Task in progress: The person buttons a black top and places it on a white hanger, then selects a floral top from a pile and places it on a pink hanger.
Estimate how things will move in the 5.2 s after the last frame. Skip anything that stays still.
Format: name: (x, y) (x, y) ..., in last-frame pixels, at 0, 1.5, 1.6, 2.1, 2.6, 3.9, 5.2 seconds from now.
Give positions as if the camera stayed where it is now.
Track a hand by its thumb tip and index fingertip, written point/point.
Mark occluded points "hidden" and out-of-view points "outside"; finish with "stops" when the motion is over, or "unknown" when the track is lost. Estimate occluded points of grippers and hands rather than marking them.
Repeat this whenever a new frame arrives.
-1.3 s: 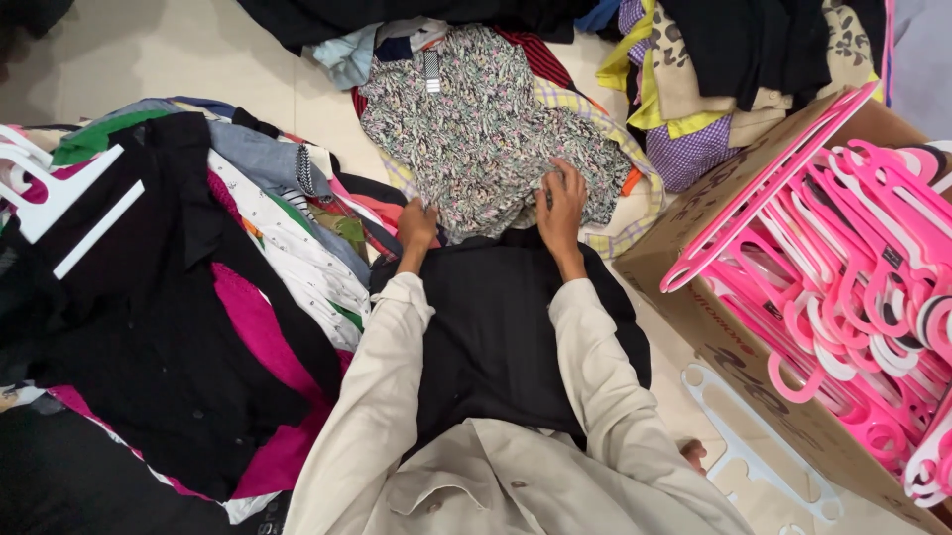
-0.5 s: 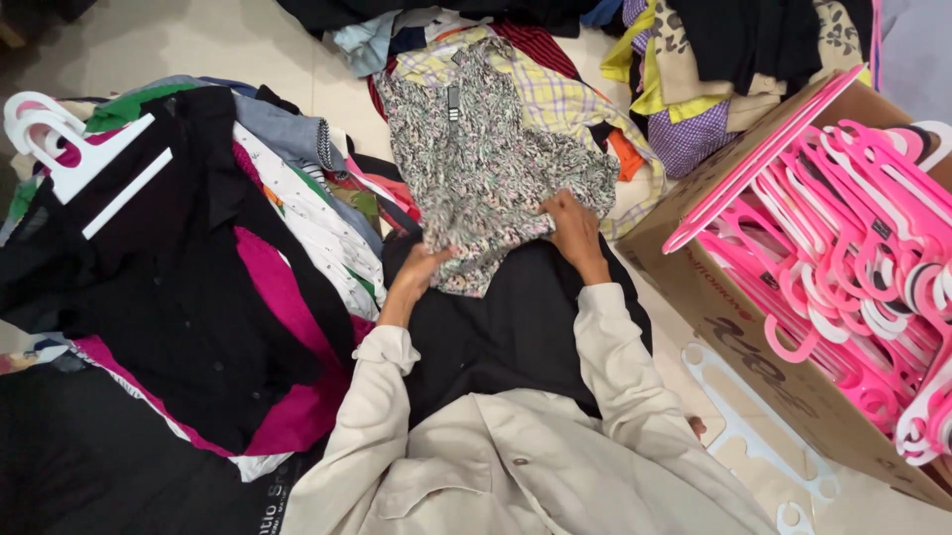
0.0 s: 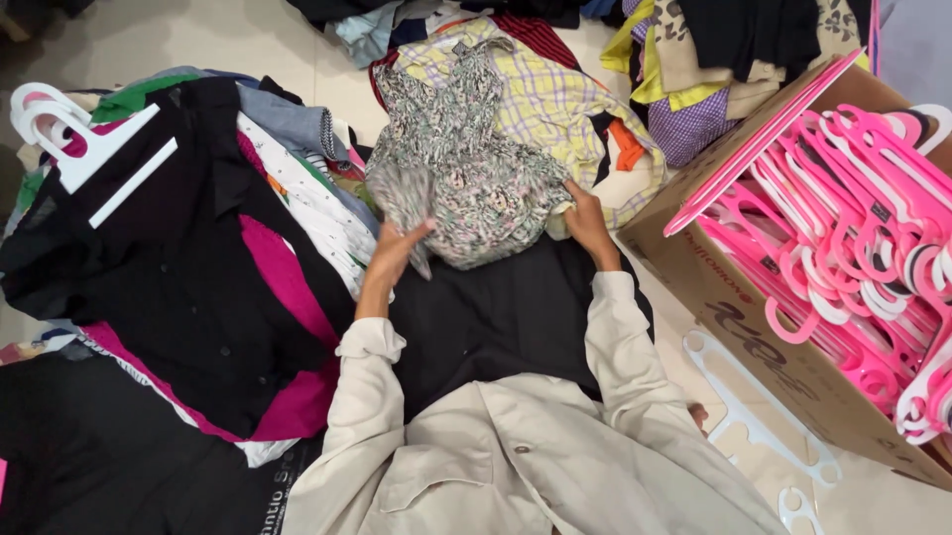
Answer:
floral sleeveless top: (464, 171) (490, 199) (490, 203) (481, 224) (484, 234) (504, 256) (506, 259)
pink plastic hanger: (800, 290) (800, 290) (800, 290) (800, 290) (800, 290) (800, 290) (818, 302)
left hand: (438, 214)/(419, 203) (399, 292)/(408, 256) (403, 289)/(410, 269) (357, 251)/(364, 245) (370, 251)/(374, 237) (457, 286)/(446, 263) (773, 354)/(767, 340)
right hand: (568, 211)/(559, 181) (629, 209)/(619, 204) (621, 204)/(617, 195) (579, 238)/(584, 199) (611, 208)/(612, 194) (620, 258)/(619, 234) (829, 325)/(826, 314)

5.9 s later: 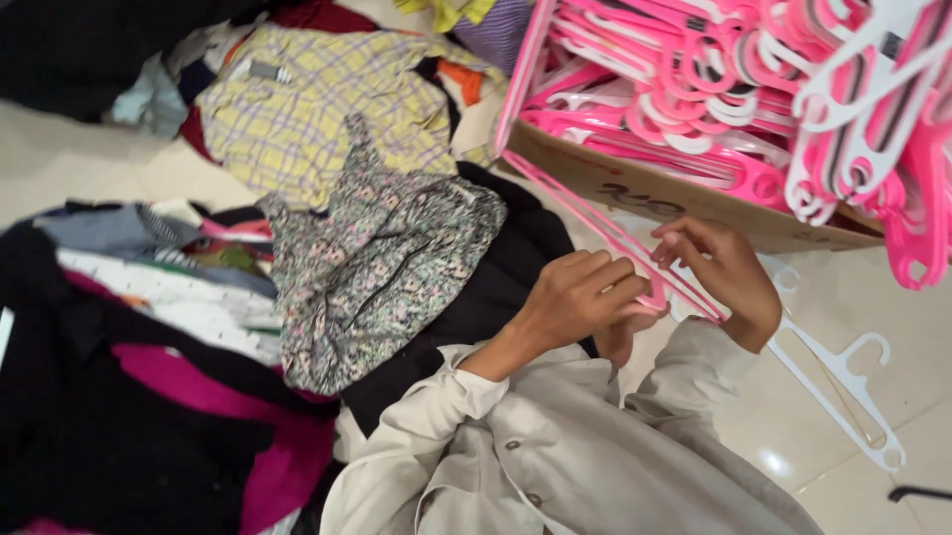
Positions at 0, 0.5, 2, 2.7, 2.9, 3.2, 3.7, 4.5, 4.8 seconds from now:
floral sleeveless top: (379, 265) (379, 265) (356, 249) (363, 259) (365, 260) (361, 268) stops
pink plastic hanger: (622, 245) (506, 316) (402, 303) (413, 297) (404, 308) (387, 310) (390, 304) (401, 289) (402, 286)
left hand: (657, 312)/(637, 288) (543, 315)/(538, 324) (379, 303)/(342, 283) (382, 321)/(372, 296) (404, 327)/(394, 299) (434, 329)/(440, 305) (428, 335)/(440, 308) (325, 353)/(324, 349) (298, 374)/(283, 353)
right hand: (666, 234)/(654, 240) (574, 282)/(560, 289) (420, 281)/(407, 273) (439, 262)/(429, 221) (403, 251)/(402, 215) (380, 272)/(376, 214) (397, 255)/(394, 220) (423, 256)/(405, 226) (427, 252)/(416, 227)

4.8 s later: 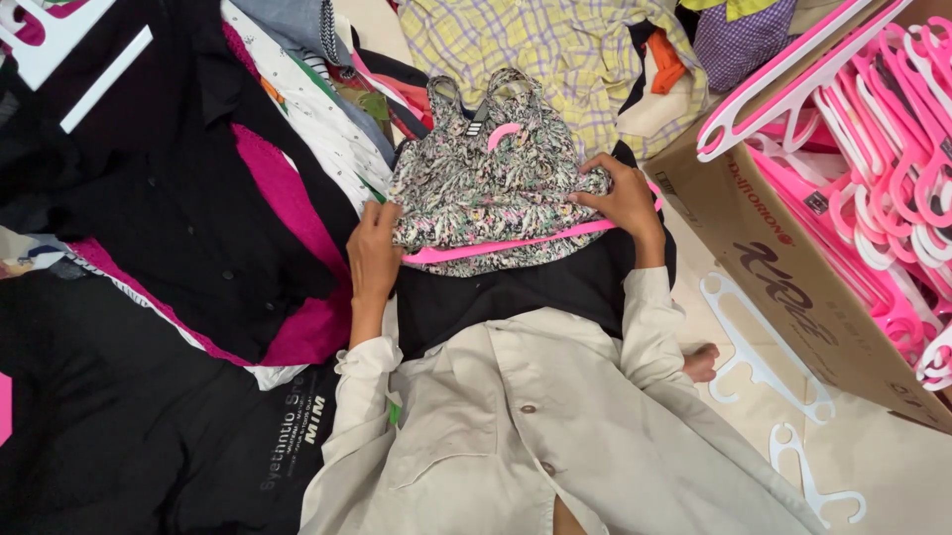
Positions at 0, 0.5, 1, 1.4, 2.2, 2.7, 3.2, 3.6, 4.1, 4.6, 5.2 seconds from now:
floral sleeveless top: (498, 186) (496, 189) (497, 200) (496, 204) (496, 207) (483, 220) (430, 232) (395, 245) (357, 252) (323, 250) (323, 248)
pink plastic hanger: (524, 220) (530, 204) (534, 190) (521, 195) (516, 176) (499, 184) (416, 189) (374, 199) (317, 208) (268, 225) (291, 260)
left hand: (391, 243)/(396, 217) (396, 251)/(407, 241) (462, 312)/(462, 258) (450, 226)/(440, 232) (411, 228)/(387, 218) (408, 270)/(381, 250) (343, 308)/(320, 280) (311, 336)/(299, 325) (238, 335)/(233, 335) (235, 371)/(229, 370) (258, 279)/(228, 266)
right hand: (577, 204)/(582, 175) (579, 187)/(592, 166) (576, 189)/(588, 166) (565, 198)/(574, 175) (564, 182)/(580, 161) (545, 177)/(556, 151) (461, 175)/(468, 145) (415, 177)/(420, 149) (368, 180)/(370, 151) (313, 192)/(302, 167) (334, 182)/(311, 176)

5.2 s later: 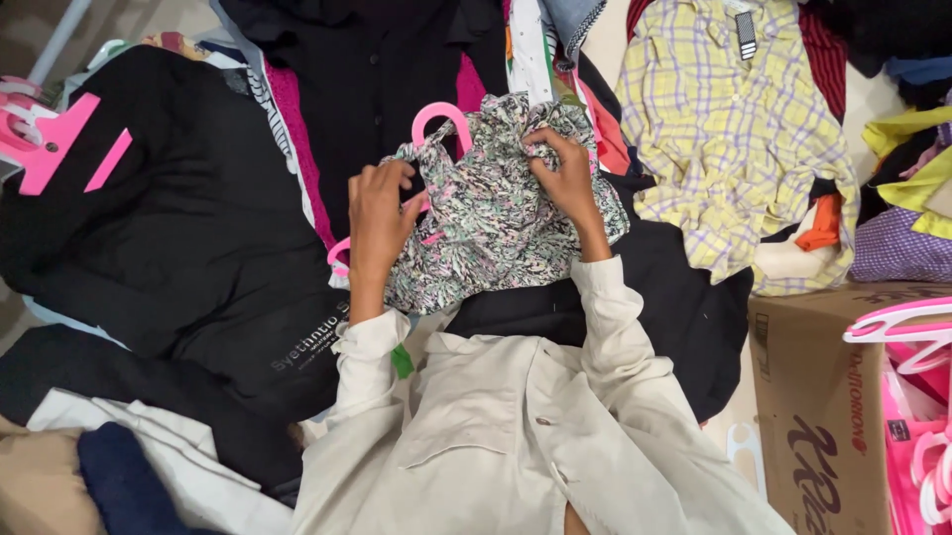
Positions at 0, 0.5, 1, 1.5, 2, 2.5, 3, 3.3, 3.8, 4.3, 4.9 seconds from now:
floral sleeveless top: (491, 208) (504, 210) (526, 203) (522, 218) (545, 220) (526, 229) stops
pink plastic hanger: (458, 201) (465, 183) (454, 141) (495, 157) (500, 170) (497, 203) (485, 175) (485, 165) (488, 169) (492, 173) (493, 177)
left hand: (424, 200)/(413, 175) (430, 202)/(415, 183) (407, 176)/(394, 161) (457, 175)/(445, 162) (470, 186)/(461, 173) (475, 205)/(472, 195) (442, 195)/(432, 180) (428, 192)/(417, 179) (436, 193)/(425, 184) (441, 196)/(430, 188) (441, 197)/(432, 189)
right hand: (533, 158)/(521, 142) (571, 158)/(569, 135) (649, 185)/(655, 161) (609, 178)/(626, 156) (499, 179)/(510, 179) (540, 136)/(535, 126) (624, 132)/(619, 128) (623, 143)/(624, 138) (623, 141)/(623, 136) (635, 140)/(645, 127) (634, 141)/(635, 125)

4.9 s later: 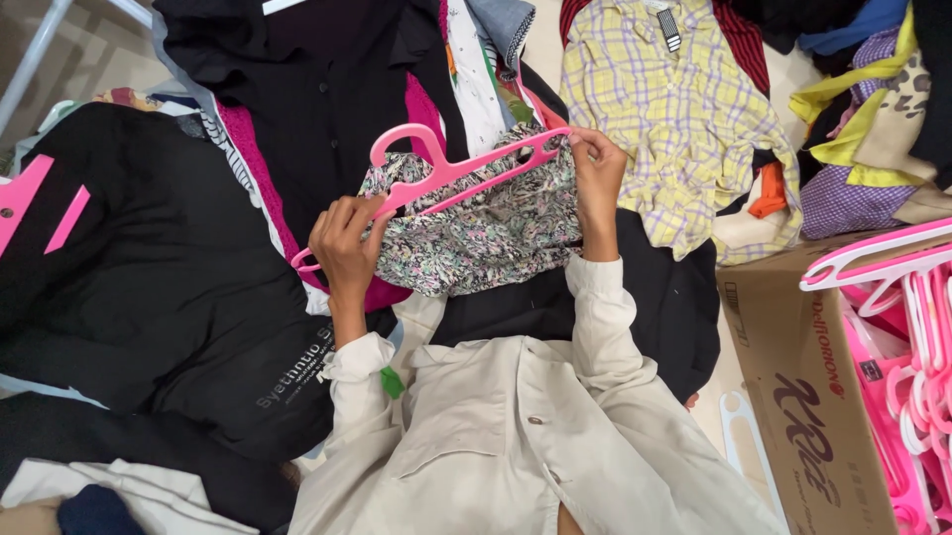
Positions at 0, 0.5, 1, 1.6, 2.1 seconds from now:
right hand: (570, 134)/(568, 120) (571, 136)/(565, 123) (557, 150)/(557, 135) (581, 139)/(568, 138) (560, 150)/(557, 136)

